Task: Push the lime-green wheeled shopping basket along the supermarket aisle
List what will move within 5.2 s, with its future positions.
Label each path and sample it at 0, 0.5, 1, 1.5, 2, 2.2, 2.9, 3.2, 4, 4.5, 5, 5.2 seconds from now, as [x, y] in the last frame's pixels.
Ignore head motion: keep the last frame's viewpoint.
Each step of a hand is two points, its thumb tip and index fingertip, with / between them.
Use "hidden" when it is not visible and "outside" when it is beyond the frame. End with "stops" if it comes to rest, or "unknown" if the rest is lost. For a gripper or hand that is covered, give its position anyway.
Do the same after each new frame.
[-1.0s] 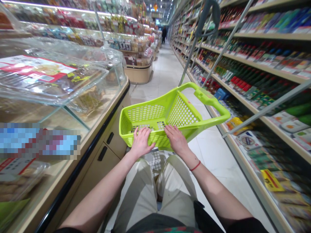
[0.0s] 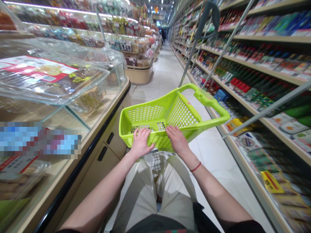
left hand: [154, 143]/[152, 132] [153, 143]/[152, 132] [153, 143]/[152, 132] [153, 143]/[152, 133] [153, 143]/[152, 133] [153, 143]/[152, 133] [152, 143]/[151, 133] [152, 144]/[151, 133] [152, 144]/[151, 133] [153, 144]/[152, 133] [151, 144]/[150, 132] [148, 144]/[146, 133]
right hand: [171, 136]/[165, 129] [185, 134]/[177, 127] [183, 133]/[176, 126] [167, 136]/[160, 130] [192, 130]/[187, 124] [181, 133]/[175, 126] [183, 132]/[176, 126] [189, 131]/[183, 125] [174, 135]/[168, 128] [181, 133]/[174, 126] [160, 135]/[154, 130] [162, 136]/[156, 130]

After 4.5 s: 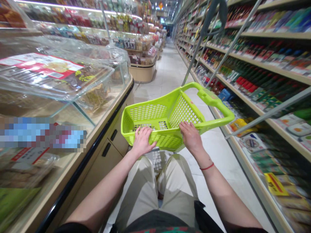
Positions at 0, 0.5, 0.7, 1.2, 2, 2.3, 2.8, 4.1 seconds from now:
right hand: [184, 132]/[177, 125] [163, 134]/[157, 128] [165, 134]/[159, 128] [182, 131]/[176, 125] [170, 134]/[164, 128] [185, 130]/[180, 124] [164, 133]/[158, 127] [159, 134]/[153, 129]

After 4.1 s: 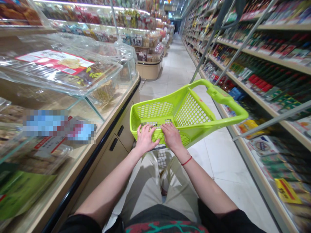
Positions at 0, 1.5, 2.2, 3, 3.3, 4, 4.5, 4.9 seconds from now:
right hand: [165, 132]/[159, 126] [164, 132]/[158, 127] [184, 130]/[179, 124] [173, 133]/[167, 127] [188, 128]/[184, 123] [156, 133]/[151, 127] [181, 130]/[175, 124] [166, 132]/[161, 126]

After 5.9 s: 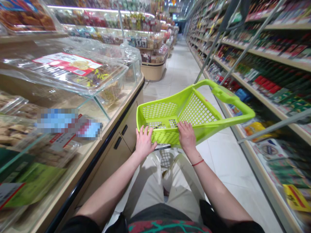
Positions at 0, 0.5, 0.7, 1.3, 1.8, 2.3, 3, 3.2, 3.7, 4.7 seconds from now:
right hand: [181, 130]/[176, 124] [156, 133]/[153, 126] [158, 133]/[154, 127] [183, 129]/[178, 123] [158, 132]/[155, 126] [177, 131]/[169, 125] [161, 132]/[157, 126] [156, 132]/[154, 126] [178, 131]/[172, 124] [154, 134]/[150, 128]

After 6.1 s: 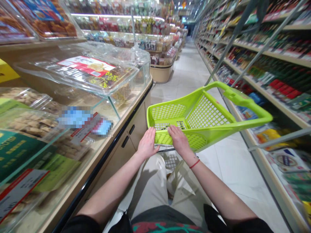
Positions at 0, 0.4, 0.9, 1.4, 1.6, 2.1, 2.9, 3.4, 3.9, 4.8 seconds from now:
left hand: [159, 146]/[156, 129] [158, 126]/[154, 119] [158, 120]/[154, 115] [158, 122]/[154, 116] [158, 122]/[154, 116] [158, 122]/[154, 117] [172, 133]/[173, 124] [169, 135]/[173, 126] [167, 134]/[168, 123] [166, 125]/[157, 118]
right hand: [173, 135]/[168, 128] [182, 134]/[175, 127] [166, 134]/[162, 128] [170, 135]/[165, 129] [181, 133]/[177, 128] [161, 135]/[157, 129] [181, 132]/[177, 127] [197, 132]/[192, 125] [187, 132]/[183, 125] [191, 131]/[188, 125]

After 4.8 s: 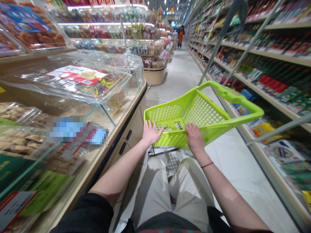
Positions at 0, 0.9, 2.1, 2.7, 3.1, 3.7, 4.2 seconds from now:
lime-green wheeled shopping basket: [192, 118] [192, 118] [192, 118] [192, 118] [190, 117] [187, 119] [186, 120]
right hand: [188, 132]/[184, 126] [205, 129]/[200, 122] [203, 133]/[197, 123] [198, 134]/[191, 125] [209, 132]/[202, 122] [213, 131]/[205, 122] [204, 133]/[196, 124]

